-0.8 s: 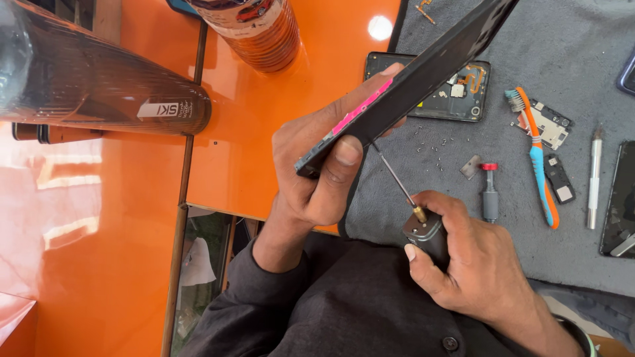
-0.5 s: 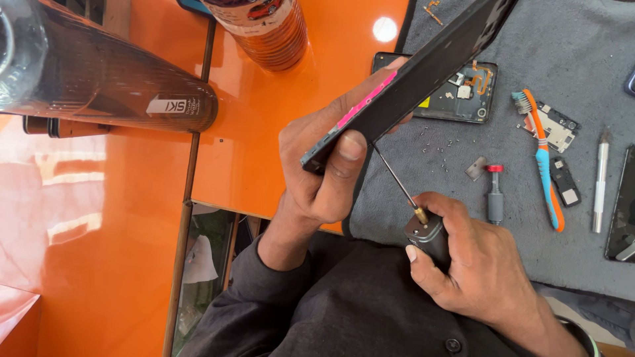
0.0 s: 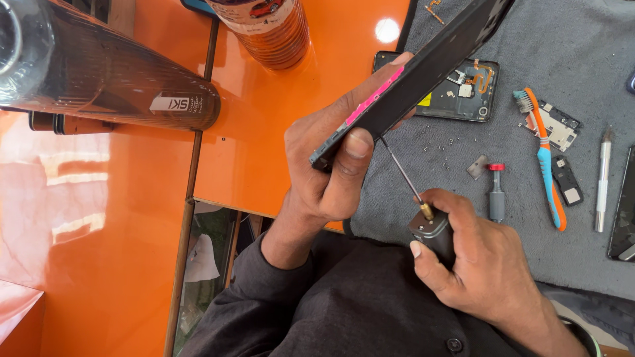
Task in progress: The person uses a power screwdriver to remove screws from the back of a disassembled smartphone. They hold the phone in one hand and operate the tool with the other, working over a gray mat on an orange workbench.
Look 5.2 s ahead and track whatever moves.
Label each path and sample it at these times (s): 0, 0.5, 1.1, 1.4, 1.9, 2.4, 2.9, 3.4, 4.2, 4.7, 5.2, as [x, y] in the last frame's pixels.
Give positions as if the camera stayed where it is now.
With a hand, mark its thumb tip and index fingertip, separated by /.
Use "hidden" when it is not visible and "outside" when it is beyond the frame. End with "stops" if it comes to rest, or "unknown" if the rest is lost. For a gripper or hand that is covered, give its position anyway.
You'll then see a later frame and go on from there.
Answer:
black smartphone frame with pink sticker: [422, 74] [419, 74] [413, 72] [416, 74] [419, 75] [418, 74] [418, 76] [419, 79] [324, 57] [467, 23] outside
dark power screwdriver with brass chuck: [432, 227] [423, 232] [423, 232] [431, 227] [433, 227] [431, 228] [429, 234] [434, 227] [384, 213] [428, 168] [466, 130]
left hand: [364, 134]/[389, 77] [363, 139]/[390, 75] [359, 140]/[389, 70] [363, 141]/[392, 74] [364, 141]/[390, 75] [363, 138]/[389, 77] [366, 136]/[391, 74] [367, 140]/[392, 78] [462, 50]/[472, 41] [462, 33]/[453, 43] [445, 12]/[437, 28]
right hand: [414, 245]/[429, 196] [408, 251]/[423, 202] [408, 249]/[422, 201] [413, 242]/[430, 196] [415, 242]/[430, 197] [413, 243]/[429, 199] [413, 247]/[429, 203] [415, 241]/[431, 198] [377, 236]/[393, 192] unknown

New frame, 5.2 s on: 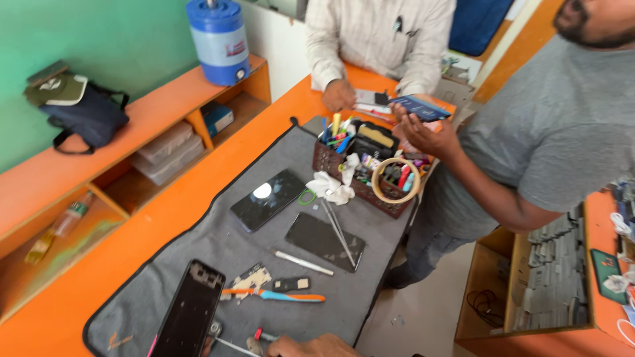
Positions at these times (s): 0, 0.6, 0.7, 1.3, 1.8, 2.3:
black smartphone frame with pink sticker: [189, 315] [226, 313] stops
dark power screwdriver with brass chuck: [264, 354] outside outside outside outside outside
left hand: [203, 310]/[212, 314] outside/[219, 326] outside/[216, 319] outside/[219, 325] stops
right hand: outside/[281, 344] outside/[306, 352] outside/[308, 354] outside outside outside

